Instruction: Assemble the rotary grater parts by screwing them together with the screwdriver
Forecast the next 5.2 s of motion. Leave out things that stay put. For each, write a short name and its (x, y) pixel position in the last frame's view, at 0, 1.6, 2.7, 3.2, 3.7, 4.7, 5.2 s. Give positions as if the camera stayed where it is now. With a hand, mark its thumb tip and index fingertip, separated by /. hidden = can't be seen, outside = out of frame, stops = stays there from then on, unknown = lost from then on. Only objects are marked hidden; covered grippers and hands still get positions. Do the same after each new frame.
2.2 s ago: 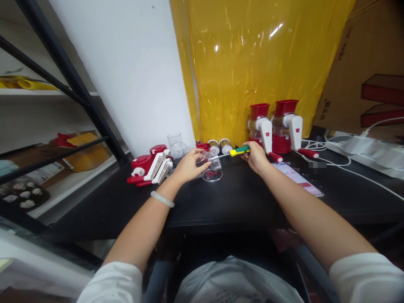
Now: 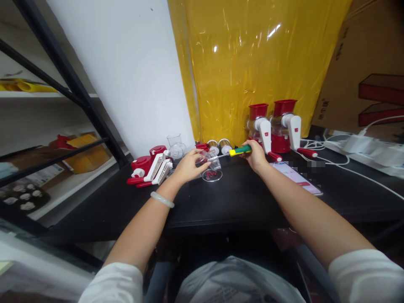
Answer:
green and yellow screwdriver: (235, 151) (239, 151) (227, 164) stops
clear plastic grater housing: (208, 163) (190, 155) (194, 154) (198, 151) (188, 148) (179, 126) (182, 130)
clear round plastic base ring: (212, 175) (205, 163) (203, 164) (210, 162) (206, 184) stops
left hand: (209, 164)/(206, 161) (191, 147)/(175, 131) (198, 145)/(185, 130) (204, 142)/(188, 129) (184, 137)/(173, 132) (185, 143)/(164, 132) (174, 148)/(171, 138)
right hand: (246, 140)/(246, 146) (250, 142)/(251, 147) (228, 145)/(227, 143) unknown

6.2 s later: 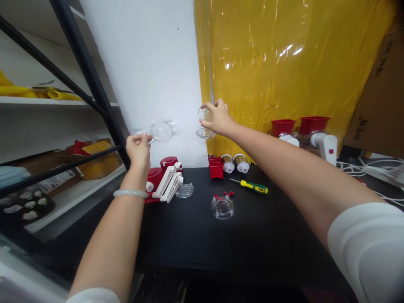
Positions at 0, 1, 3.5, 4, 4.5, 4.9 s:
clear plastic grater housing: (206, 124) (199, 162) stops
clear plastic grater housing: (181, 156) (169, 139) (184, 162) stops
white crank handle with red grip: (162, 185) (162, 185) hidden (155, 219) (159, 202) (167, 179)
right hand: (200, 123)/(200, 110) (192, 159)/(190, 150) (175, 158)/(173, 144) (177, 160)/(176, 149) (180, 161)/(175, 151) (185, 157)/(181, 149)

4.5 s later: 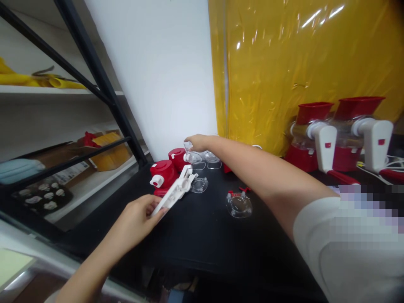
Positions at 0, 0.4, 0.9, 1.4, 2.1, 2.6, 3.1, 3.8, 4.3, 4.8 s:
clear round plastic base ring: (239, 205) (239, 205) (239, 204) (236, 205) (212, 202) (218, 187) (214, 169) (206, 173) (203, 181) (204, 181)
white crank handle with red grip: (170, 196) (177, 172) (178, 174) (176, 176) (175, 174) (174, 170) stops
left hand: (167, 207)/(164, 204) (179, 178)/(171, 179) (179, 180)/(171, 176) (178, 181)/(171, 177) (183, 183)/(185, 180) (207, 168)/(206, 171) (213, 175)/(211, 170) (199, 176)/(207, 170) (198, 180)/(203, 168) (202, 192)/(206, 173)
right hand: (190, 152)/(184, 142) (197, 148)/(192, 140) (239, 195)/(233, 191) (235, 193)/(228, 192) (213, 192)/(200, 191) (220, 177)/(210, 179) (219, 163)/(215, 161) (206, 184)/(202, 166) (203, 190)/(201, 173) (203, 193)/(202, 174)

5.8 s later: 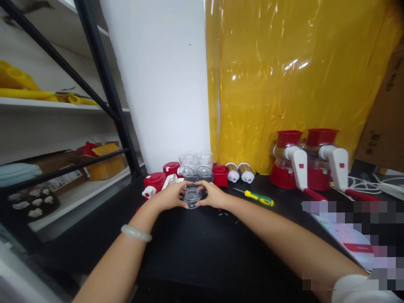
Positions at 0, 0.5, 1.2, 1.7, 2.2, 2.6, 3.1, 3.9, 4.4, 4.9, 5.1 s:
assembled red and white rotary grater: (288, 163) (288, 163) (288, 163) (288, 163) (288, 163) (288, 163) (288, 163) (291, 156) (292, 149) (288, 194) (287, 195)
red plastic food pusher: (289, 137) (289, 137) (289, 137) (289, 137) (289, 137) (289, 137) (289, 137) (292, 125) (294, 115) (269, 145) (271, 147)
left hand: (188, 209)/(193, 186) (188, 209)/(195, 185) (187, 209)/(194, 186) (188, 207)/(188, 181) (185, 180)/(184, 175) (186, 179)/(186, 175) (190, 179)/(189, 176) (192, 180)/(190, 177) (198, 179)/(196, 174) (290, 201)/(259, 161) (284, 201)/(260, 164)
right hand: (196, 209)/(195, 185) (196, 209)/(195, 186) (197, 210)/(195, 186) (194, 211)/(194, 187) (188, 211)/(189, 187) (225, 179)/(224, 166) (286, 141)/(299, 120) unknown

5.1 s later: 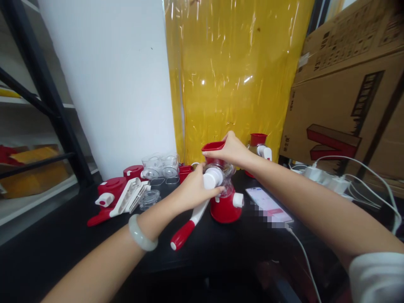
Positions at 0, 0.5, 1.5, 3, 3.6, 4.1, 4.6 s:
assembled red and white rotary grater: (221, 183) (216, 188) (217, 190) hidden hidden (226, 196) (218, 185)
red plastic food pusher: (214, 151) (218, 155) (201, 143) (184, 163) (184, 165) (186, 162) (186, 162)
left hand: (224, 189)/(212, 164) (209, 188)/(210, 162) (198, 211)/(194, 195) unknown
right hand: (206, 152)/(219, 139) (212, 152)/(222, 141) (209, 148)/(208, 146) (178, 162)/(182, 161) (180, 166)/(185, 162) (194, 150)/(197, 153) (234, 165)/(229, 173)

